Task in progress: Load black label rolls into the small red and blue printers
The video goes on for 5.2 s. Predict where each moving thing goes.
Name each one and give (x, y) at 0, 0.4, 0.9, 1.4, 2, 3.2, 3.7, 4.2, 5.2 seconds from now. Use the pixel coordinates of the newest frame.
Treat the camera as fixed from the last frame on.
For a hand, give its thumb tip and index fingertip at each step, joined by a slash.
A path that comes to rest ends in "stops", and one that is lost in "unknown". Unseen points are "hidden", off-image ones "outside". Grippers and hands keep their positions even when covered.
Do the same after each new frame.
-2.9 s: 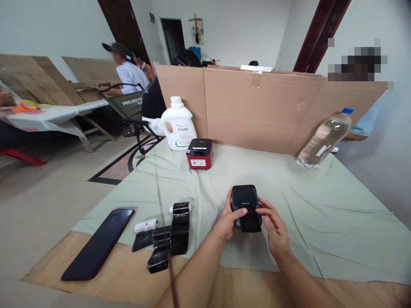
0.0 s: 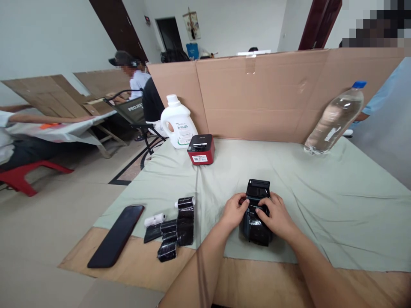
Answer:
blue portable label printer: (256, 216) (256, 217) (254, 220) (252, 222) (247, 230) (245, 238) (248, 232) (251, 234) (255, 232)
thin black label roll with long tail: (258, 220) (258, 221) (259, 221) (258, 221) (255, 225) (324, 250) stops
black label roll with crinkled tail: (168, 239) (168, 239) (168, 239) (168, 239) (168, 239) (168, 239) (165, 247) (247, 233) (255, 231)
left hand: (247, 200)/(249, 196) (248, 200)/(250, 197) (248, 201)/(250, 198) (248, 201)/(250, 198) (260, 215)/(263, 203) (261, 217)/(265, 212) (254, 209)/(255, 202) (250, 206)/(256, 201) (250, 204)/(253, 199)

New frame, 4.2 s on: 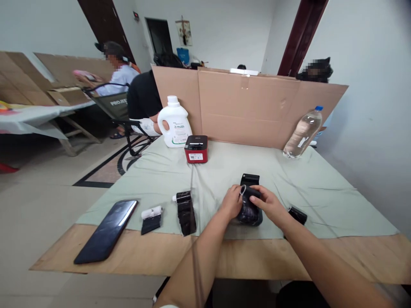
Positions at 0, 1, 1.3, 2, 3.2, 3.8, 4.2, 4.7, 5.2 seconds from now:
blue portable label printer: (250, 208) (249, 208) (249, 207) (250, 209) (241, 199) (290, 163) (294, 166) stops
thin black label roll with long tail: (297, 217) (297, 217) (297, 217) (297, 217) (297, 217) (297, 217) (297, 217) (256, 230) (188, 227)
black label roll with crinkled tail: (249, 204) (255, 201) (261, 203) (261, 203) hidden hidden hidden hidden hidden
left hand: (243, 196)/(248, 191) (244, 193)/(246, 189) (239, 185)/(238, 178) (251, 197)/(248, 187) (246, 190)/(236, 182) (245, 197)/(244, 194) (245, 199)/(245, 196) (255, 196)/(259, 189) (230, 191)/(231, 181)
right hand: (249, 197)/(246, 190) (259, 194)/(256, 194) (268, 193)/(263, 186) (257, 199)/(256, 190) (239, 215)/(250, 186) (284, 165)/(299, 159) (287, 175)/(290, 173) (267, 214)/(264, 208) unknown

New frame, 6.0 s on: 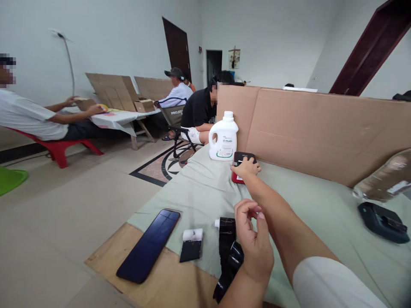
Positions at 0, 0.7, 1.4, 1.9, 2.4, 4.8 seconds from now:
red label printer with black lid: (243, 168) (324, 240) (330, 247) (333, 253) (339, 257) (356, 258)
black label roll with white core: (227, 234) (227, 234) (227, 234) (227, 234) (227, 234) (302, 257)
left hand: (258, 213)/(259, 207) (326, 277)/(320, 263) (314, 240)/(300, 220) (315, 240)/(292, 215) (315, 238)/(307, 233) (300, 223)/(307, 229)
right hand: (231, 166)/(245, 159) (322, 255)/(333, 231) (358, 260)/(352, 244) (358, 261)/(362, 240) (372, 250)/(354, 237) (321, 271)/(307, 244)

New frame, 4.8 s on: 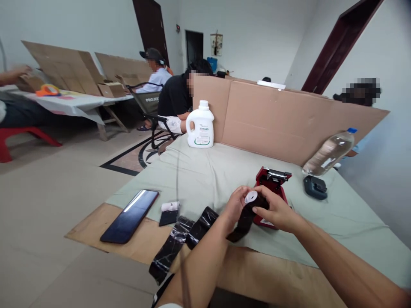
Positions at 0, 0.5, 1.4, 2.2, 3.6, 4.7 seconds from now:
black label roll with white core: (249, 208) (262, 216) (260, 217) (274, 206) (273, 212) hidden
left hand: (251, 187)/(256, 192) (257, 205)/(265, 199) (254, 204)/(267, 202) (266, 202)/(263, 204) (272, 216)/(274, 204) (249, 194)/(250, 189)
right hand: (254, 209)/(249, 195) (265, 212)/(254, 201) (259, 210)/(252, 201) (267, 200)/(265, 197) (285, 207)/(278, 198) (258, 207)/(272, 192)

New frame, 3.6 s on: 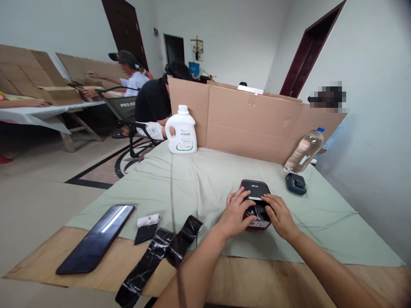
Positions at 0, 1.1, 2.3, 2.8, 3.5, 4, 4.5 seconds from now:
blue portable label printer: (295, 183) (295, 183) (295, 183) (268, 186) (255, 213) (259, 214) (260, 216)
red label printer with black lid: (256, 204) (253, 202) (208, 162) stops
left hand: (255, 218)/(256, 206) (232, 197)/(234, 193) (239, 227)/(237, 211) (244, 204)/(241, 198) (250, 207)/(244, 196) (247, 208)/(244, 200) (249, 209)/(247, 205)
right hand: (266, 207)/(260, 199) (242, 210)/(255, 194) (267, 170)/(276, 167) (267, 192)/(274, 181) (258, 209)/(260, 196) (256, 221)/(261, 196) (256, 225)/(263, 197)

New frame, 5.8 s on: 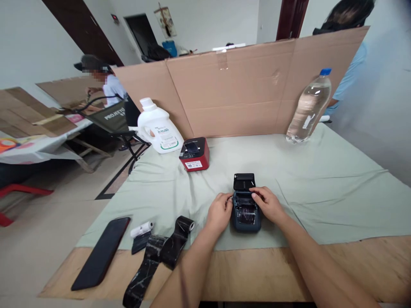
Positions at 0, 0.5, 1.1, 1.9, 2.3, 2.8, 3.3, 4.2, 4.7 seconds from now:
thin black label roll with long tail: (145, 268) (145, 268) (145, 268) (145, 268) (145, 268) (135, 256) (248, 224) (249, 216) (249, 216)
black label roll with crinkled tail: (246, 210) (249, 214) (219, 228) (162, 290) (204, 247) stops
left hand: (232, 200)/(236, 196) (251, 203)/(256, 202) (222, 216)/(222, 201) (181, 253)/(188, 240) (155, 236)/(168, 226) (126, 259)/(135, 244) (244, 212)/(248, 202) (222, 188)/(228, 182) (241, 201)/(238, 190)
right hand: (253, 193)/(249, 190) (255, 192)/(249, 190) (256, 192)/(249, 191) (254, 193)/(249, 191) (255, 193)/(249, 191) (254, 193)/(249, 191) (255, 193)/(249, 191) (269, 185)/(260, 183) (249, 199)/(252, 197)

